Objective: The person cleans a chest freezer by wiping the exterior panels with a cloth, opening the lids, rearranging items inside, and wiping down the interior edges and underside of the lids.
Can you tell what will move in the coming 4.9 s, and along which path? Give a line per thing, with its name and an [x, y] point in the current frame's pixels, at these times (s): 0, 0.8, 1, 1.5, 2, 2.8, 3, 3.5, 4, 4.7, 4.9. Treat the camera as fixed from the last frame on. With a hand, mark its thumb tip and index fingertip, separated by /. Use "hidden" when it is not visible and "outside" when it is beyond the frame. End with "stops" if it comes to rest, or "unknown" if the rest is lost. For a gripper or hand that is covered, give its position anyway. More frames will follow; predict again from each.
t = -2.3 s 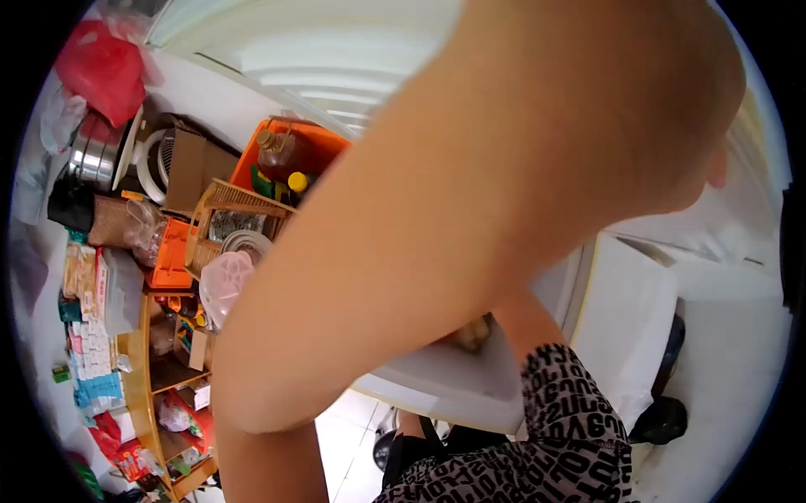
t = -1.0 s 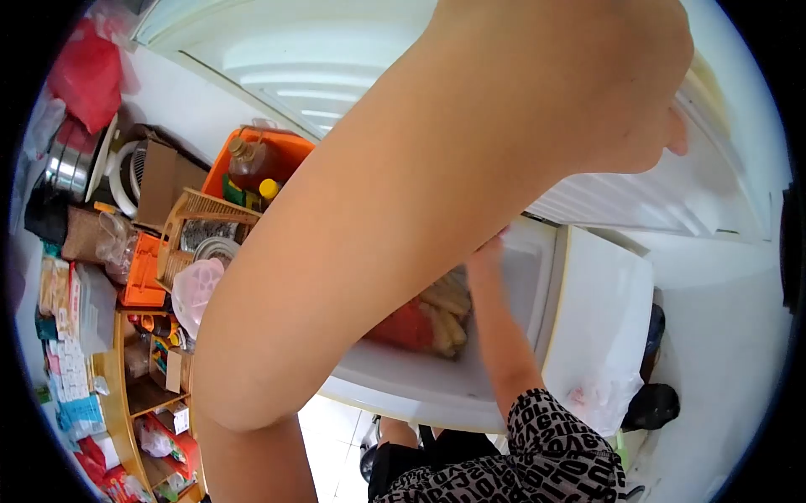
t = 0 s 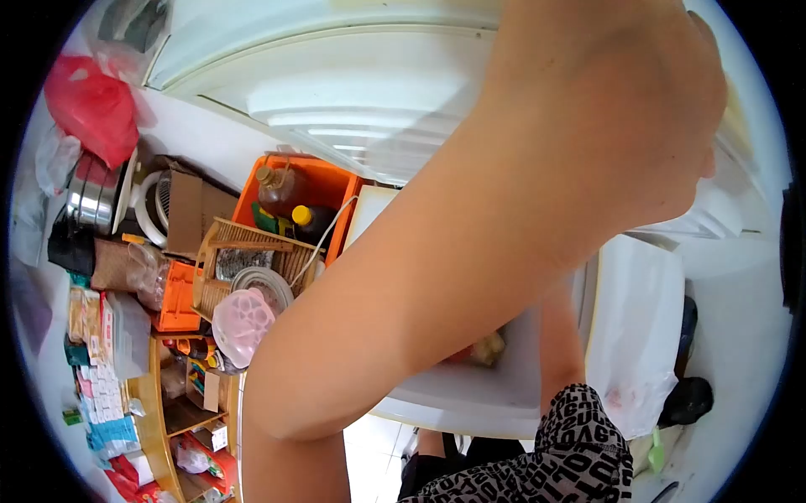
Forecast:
magenta cleaning cloth: hidden hidden [369, 254] [396, 408] [536, 395] [539, 417] [551, 442] [612, 437] [650, 441] [634, 460] [612, 451]
large white freezer lid: [422, 101] [560, 163] [514, 144] [518, 135] [520, 141] [547, 185] [525, 309] [485, 344] [491, 327] [492, 320] [492, 320]
clear crumpled plastic bag: [632, 400] [632, 400] [632, 400] [632, 400] [632, 400] [632, 400] [632, 400] [632, 400] [632, 400] [619, 394] [591, 382]
left hand: [687, 172]/[703, 82] [621, 126]/[635, 17] [631, 88]/outside [680, 143]/[693, 18] [655, 153]/[686, 35] [607, 314]/[709, 190] [478, 447]/[567, 449] [427, 447]/[453, 444] [433, 434]/[462, 427] [626, 391]/[630, 374] [607, 381]/[615, 359]
right hand: [564, 223]/[550, 206] [373, 210]/[374, 195] [352, 274]/[351, 263] [410, 427]/[397, 421] [538, 405]/[539, 397] [542, 432]/[548, 421] [559, 452]/[565, 446] [619, 450]/[620, 446] [649, 453]/[652, 449] [642, 462]/[642, 456] [628, 443]/[621, 438]

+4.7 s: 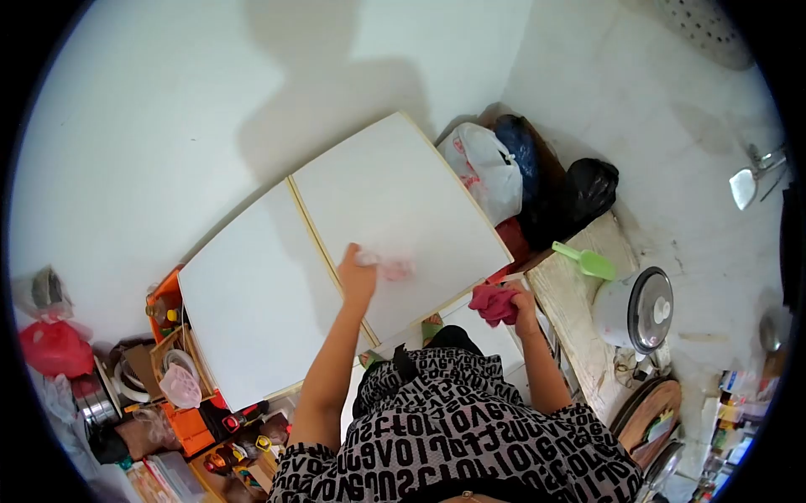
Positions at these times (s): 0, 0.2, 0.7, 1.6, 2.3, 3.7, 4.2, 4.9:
magenta cleaning cloth: [495, 303] [473, 309] [459, 304] [308, 93] [473, 240] [375, 310] [335, 247] [340, 255]
small white freezer lid: [398, 224] [398, 224] [398, 224] [302, 102] [307, 109] stops
clear crumpled plastic bag: [388, 265] [316, 282] [258, 331] [252, 347] stops
left hand: [373, 262]/[360, 248] [303, 276]/[289, 260] [260, 339]/[225, 343] [278, 323]/[250, 306] [302, 301]/[279, 285] [353, 319]/[327, 301] [355, 318]/[327, 300] unknown
right hand: [511, 298]/[503, 293] [482, 290]/[475, 291] [459, 284]/[459, 279] [287, 48]/[293, 35] [473, 263]/[469, 243] [400, 332]/[384, 333] [347, 269]/[328, 254] [353, 280]/[338, 268]

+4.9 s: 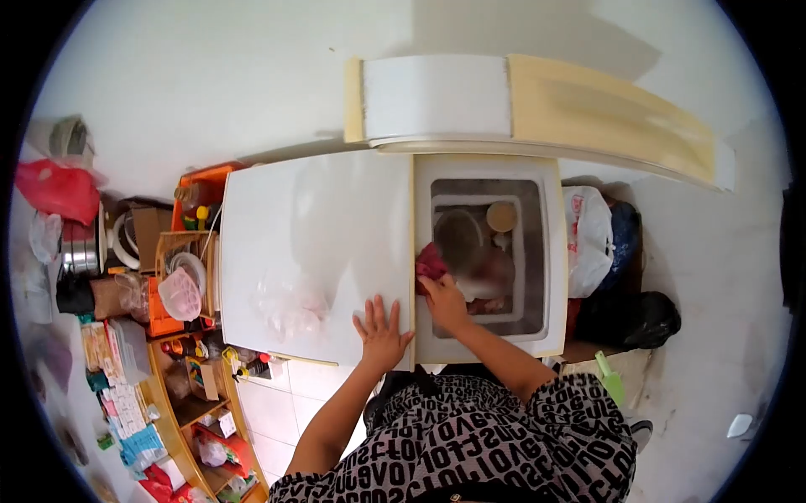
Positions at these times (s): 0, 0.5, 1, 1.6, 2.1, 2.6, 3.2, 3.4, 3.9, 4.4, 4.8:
magenta cleaning cloth: [431, 264] hidden hidden hidden hidden [546, 204] [607, 274] [643, 251] [708, 166] [694, 154] [723, 160]
small white freezer lid: [523, 119] [523, 119] [523, 119] [523, 119] [523, 119] [523, 119] [523, 119] [523, 119] [537, 125] [544, 115] [530, 110]
right hand: [430, 296]/[422, 276] [422, 185]/[420, 168] [544, 181]/[544, 171] [513, 197]/[508, 175] [535, 192]/[539, 190] [543, 210]/[555, 190] [605, 279]/[622, 271] [567, 271]/[634, 244] [669, 149]/[709, 145] [642, 166]/[687, 136] [697, 166]/[725, 145]

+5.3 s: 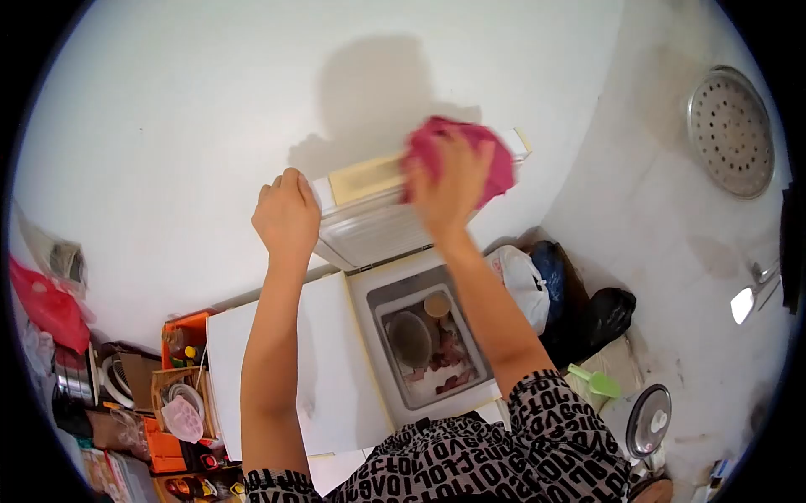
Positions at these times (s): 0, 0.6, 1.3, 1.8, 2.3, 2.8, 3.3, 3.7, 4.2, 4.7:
magenta cleaning cloth: [458, 158] [467, 182] [455, 161] [479, 181] [458, 216] [463, 165] [388, 185] [341, 253] [334, 235] [362, 273]
small white freezer lid: [397, 214] [398, 202] [393, 186] [396, 183] [399, 181] [391, 185] [390, 183] stops
left hand: [301, 180]/[298, 186] [298, 167]/[295, 176] [293, 146]/[289, 158] [294, 145]/[291, 159] [289, 144]/[288, 159] [295, 142]/[291, 152] [297, 140]/[291, 154] [296, 139]/[291, 151] [297, 137]/[292, 146] [301, 134]/[294, 145]
right hand: [415, 160]/[431, 139] [446, 188]/[474, 164] [429, 154]/[464, 155] [468, 172]/[490, 160] [455, 215]/[465, 203] [434, 158]/[469, 153] [354, 204]/[343, 188] [325, 259]/[314, 254] [315, 243]/[308, 234] [354, 285]/[341, 279]

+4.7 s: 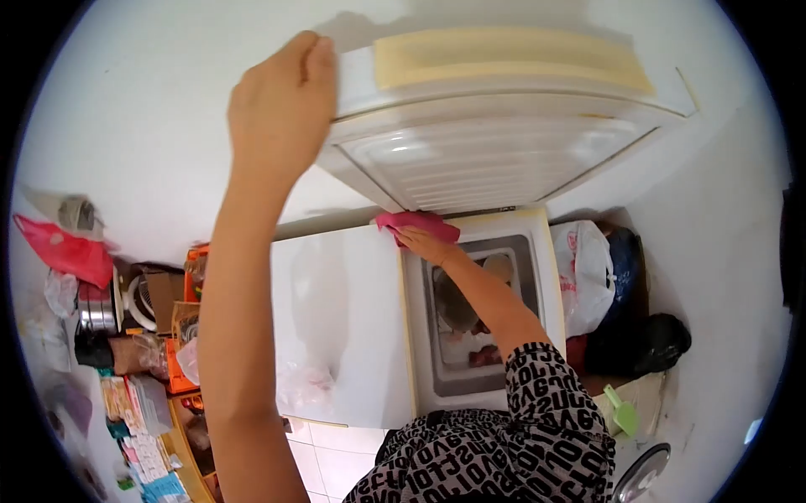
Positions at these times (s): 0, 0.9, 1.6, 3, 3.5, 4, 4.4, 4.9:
magenta cleaning cloth: [418, 226] [552, 298] [614, 189] [601, 163] [611, 169] [619, 184] [632, 181] [638, 181]
small white freezer lid: [485, 136] [482, 150] [490, 167] [495, 139] [493, 134] [519, 137] [529, 133] [525, 125]
left hand: [324, 42]/[317, 61] [316, 44]/[304, 46] [308, 53]/[307, 76] [643, 128]/[674, 131] [628, 125]/[629, 112] [677, 133]/[682, 132] [688, 141]/[696, 136] [690, 134]/[692, 128]
right hand: [406, 240]/[390, 230] [546, 307]/[558, 289] [609, 176]/[630, 178] [605, 157]/[627, 132] [609, 155]/[631, 146] [626, 175]/[640, 175] [630, 176]/[646, 171] [640, 172]/[657, 173]

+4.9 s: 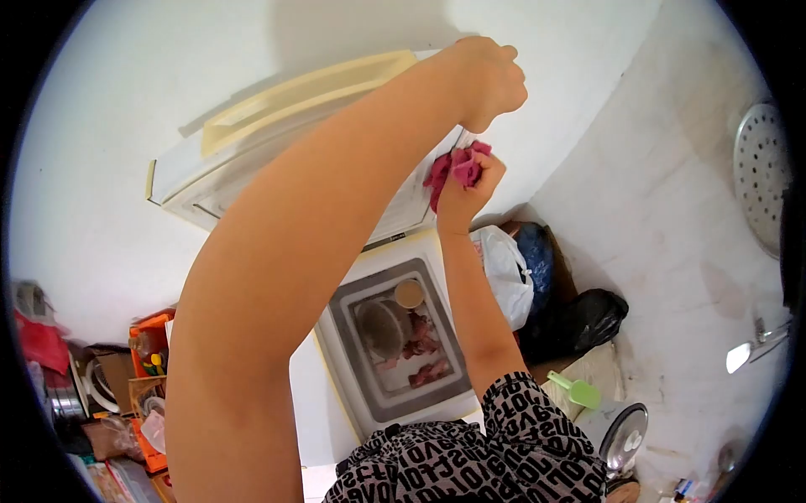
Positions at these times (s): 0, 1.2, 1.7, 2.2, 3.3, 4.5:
magenta cleaning cloth: [456, 167] [447, 174] [436, 200] [428, 214] [392, 136] [442, 144]
small white freezer lid: [334, 157] [341, 160] [372, 198] [378, 197] [337, 175] [327, 184]
left hand: [469, 111]/[469, 105] [469, 111]/[471, 61] [467, 102]/[472, 61] [486, 97]/[489, 49] [222, 141]/[224, 123] [222, 130]/[224, 108]
right hand: [457, 160]/[470, 155] [452, 165]/[457, 164] [437, 194]/[445, 188] [427, 209]/[436, 203] [387, 126]/[414, 118] [422, 129]/[430, 107]

